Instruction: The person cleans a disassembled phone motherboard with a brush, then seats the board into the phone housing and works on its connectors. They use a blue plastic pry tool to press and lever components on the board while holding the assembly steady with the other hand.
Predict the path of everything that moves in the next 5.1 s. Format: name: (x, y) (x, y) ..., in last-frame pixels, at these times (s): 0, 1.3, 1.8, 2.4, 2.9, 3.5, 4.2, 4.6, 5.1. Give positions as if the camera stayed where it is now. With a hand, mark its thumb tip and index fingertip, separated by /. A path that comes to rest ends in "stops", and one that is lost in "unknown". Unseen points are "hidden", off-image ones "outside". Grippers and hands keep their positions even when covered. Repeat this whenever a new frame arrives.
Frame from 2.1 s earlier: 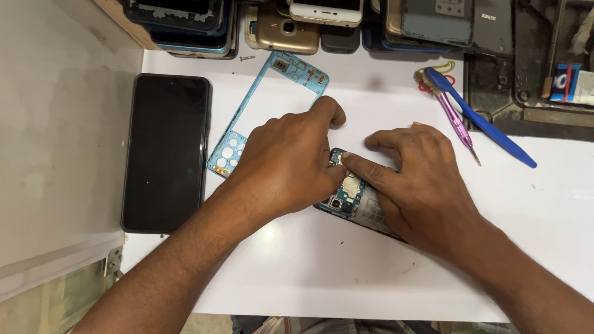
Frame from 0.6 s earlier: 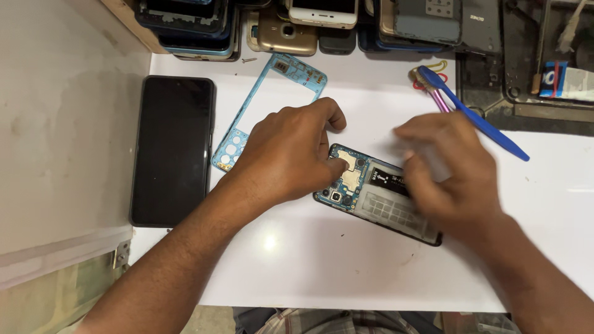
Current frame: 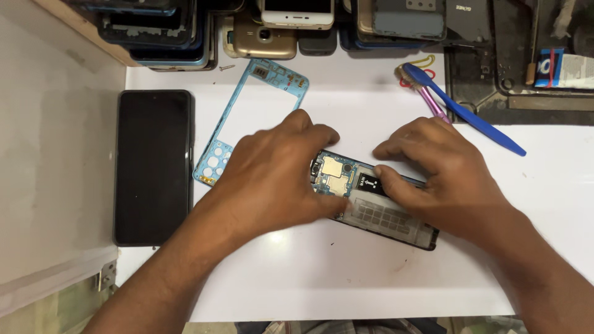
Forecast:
left hand: (339, 210)/(327, 141) (328, 229)/(331, 162) (329, 229)/(332, 162) (327, 226)/(329, 160) (328, 228)/(329, 159) (336, 220)/(337, 145) (337, 157)/(332, 143) (319, 141)/(325, 134) (317, 146)/(322, 134)
right hand: (384, 173)/(380, 154) (374, 176)/(349, 162) (367, 177)/(358, 163) (375, 175)/(373, 165) (378, 174)/(378, 164) (378, 174)/(377, 165) (374, 172)/(368, 160) (384, 172)/(367, 155) (377, 192)/(345, 173)

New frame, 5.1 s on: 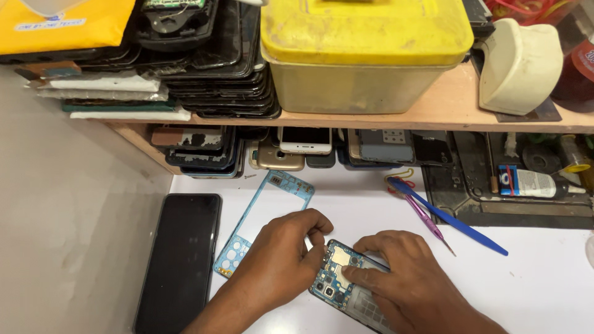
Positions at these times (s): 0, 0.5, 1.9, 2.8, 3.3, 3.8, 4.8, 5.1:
blue phone motherboard: (337, 274) (337, 277) (343, 303) (339, 269) (348, 285) (348, 284) (347, 270) (347, 270)
open black phone housing: (368, 293) (374, 303) (380, 305) (375, 305) stops
thin blue antenna cable: hidden hidden (398, 282) (370, 264) hidden hidden hidden hidden
left hand: (321, 245)/(325, 234) (329, 251)/(325, 233) (360, 264)/(355, 260) (351, 262)/(352, 255) (339, 258)/(340, 249) (338, 261)/(339, 250) (360, 283)/(346, 250) (358, 283)/(344, 247)
right hand: (379, 290)/(347, 271) (388, 257)/(380, 235) (397, 246)/(383, 244) (384, 275)/(385, 267) (382, 273)/(382, 266) (380, 271)/(369, 258) (385, 268)/(366, 256) (385, 268)/(365, 257)

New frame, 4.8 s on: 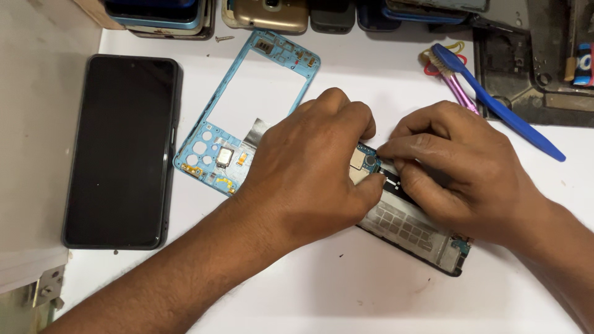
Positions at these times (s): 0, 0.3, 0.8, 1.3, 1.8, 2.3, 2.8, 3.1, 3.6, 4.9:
blue phone motherboard: (360, 167) (359, 168) (358, 167) (356, 166) (358, 187) (356, 188) (354, 189) (355, 187) (355, 192) (355, 195)
left hand: (376, 182)/(361, 142) (373, 183)/(358, 139) (371, 182)/(359, 137) (370, 179)/(359, 136) (359, 155)/(351, 147) (360, 155)/(349, 146) (363, 157)/(345, 147) (364, 156)/(346, 146) (359, 155)/(347, 146) (352, 149)/(349, 154)
right hand: (409, 166)/(387, 150) (409, 167)/(385, 152) (401, 174)/(383, 155) (404, 174)/(381, 159) (409, 167)/(385, 155) (404, 167)/(385, 152) (402, 167)/(385, 154) (389, 156)/(382, 150) (385, 156)/(380, 153) (383, 154)/(382, 154)

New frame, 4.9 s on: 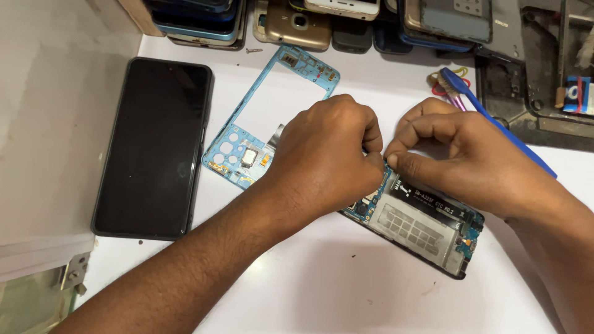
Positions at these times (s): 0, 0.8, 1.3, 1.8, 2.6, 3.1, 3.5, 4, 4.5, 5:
blue phone motherboard: (368, 200) (368, 201) (368, 201) (368, 202) (367, 203) (368, 202) (368, 201) (369, 205) (367, 173) (368, 170)
left hand: (366, 158)/(364, 162) (364, 159)/(361, 164) (362, 160)/(360, 165) (366, 160)/(360, 165) (361, 160)/(359, 164) (362, 163)/(360, 165) (361, 161)/(359, 165) (365, 162)/(366, 159) (378, 166)/(376, 166) (386, 163)/(379, 169)
right hand: (394, 164)/(392, 164) (395, 166)/(394, 168) (391, 165)/(392, 167) (391, 165)/(390, 167) (393, 168)/(396, 163) (392, 164)/(396, 162) (399, 166)/(397, 166) (404, 171)/(401, 168) (408, 161)/(402, 162) (408, 178)/(404, 171)

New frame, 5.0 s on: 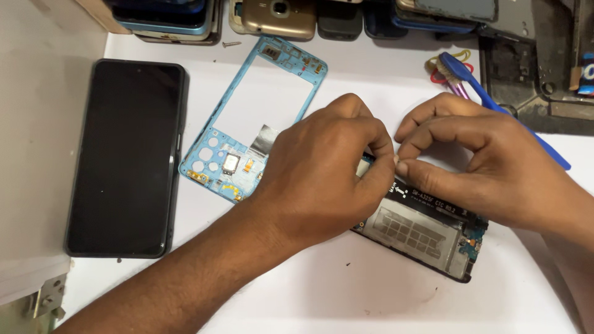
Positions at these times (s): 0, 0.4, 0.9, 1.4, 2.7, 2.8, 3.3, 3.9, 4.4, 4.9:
blue phone motherboard: (364, 169) (356, 171) (359, 170) (360, 168) (359, 171) (359, 171) (359, 197) (359, 199) (358, 202) (359, 204)
left hand: (383, 161)/(376, 166) (372, 170)/(372, 161) (384, 164)/(377, 162) (389, 163)/(375, 173) (386, 168)/(373, 176) (387, 167)/(374, 174) (362, 152)/(361, 136) (364, 159)/(358, 143) (360, 162)/(354, 145) (362, 163)/(356, 146)
right hand: (408, 174)/(404, 165) (409, 173)/(403, 165) (412, 171)/(400, 165) (406, 171)/(405, 158) (413, 173)/(401, 174) (413, 173)/(402, 174) (409, 171)/(405, 169) (403, 175)/(403, 168) (399, 176)/(397, 171) (397, 179)/(395, 174)

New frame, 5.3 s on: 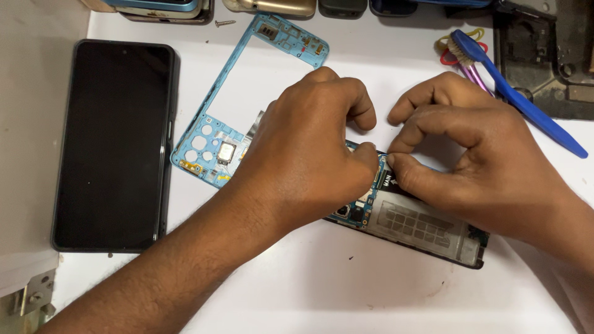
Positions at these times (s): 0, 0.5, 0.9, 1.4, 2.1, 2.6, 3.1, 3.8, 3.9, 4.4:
blue phone motherboard: (360, 200) (357, 205) (356, 198) (349, 190) (346, 184) (349, 190) (353, 196) stops
thin blue antenna cable: hidden (427, 168) (430, 169) (424, 167) (389, 154) (397, 159) (398, 162) (398, 160) (398, 161) (409, 164)
left hand: (363, 151)/(357, 136) (361, 153)/(353, 136) (362, 157)/(352, 137) (361, 153)/(350, 136) (354, 149)/(350, 130) (364, 157)/(360, 140) (378, 161)/(361, 143) (376, 159)/(358, 149) stops
right hand: (401, 167)/(400, 161) (399, 170)/(399, 161) (398, 171)/(400, 160) (395, 166)/(397, 154) (408, 165)/(397, 154) (427, 165)/(403, 158) (415, 172)/(400, 162) (411, 163)/(403, 151) (411, 163)/(403, 151) (432, 169)/(424, 164)

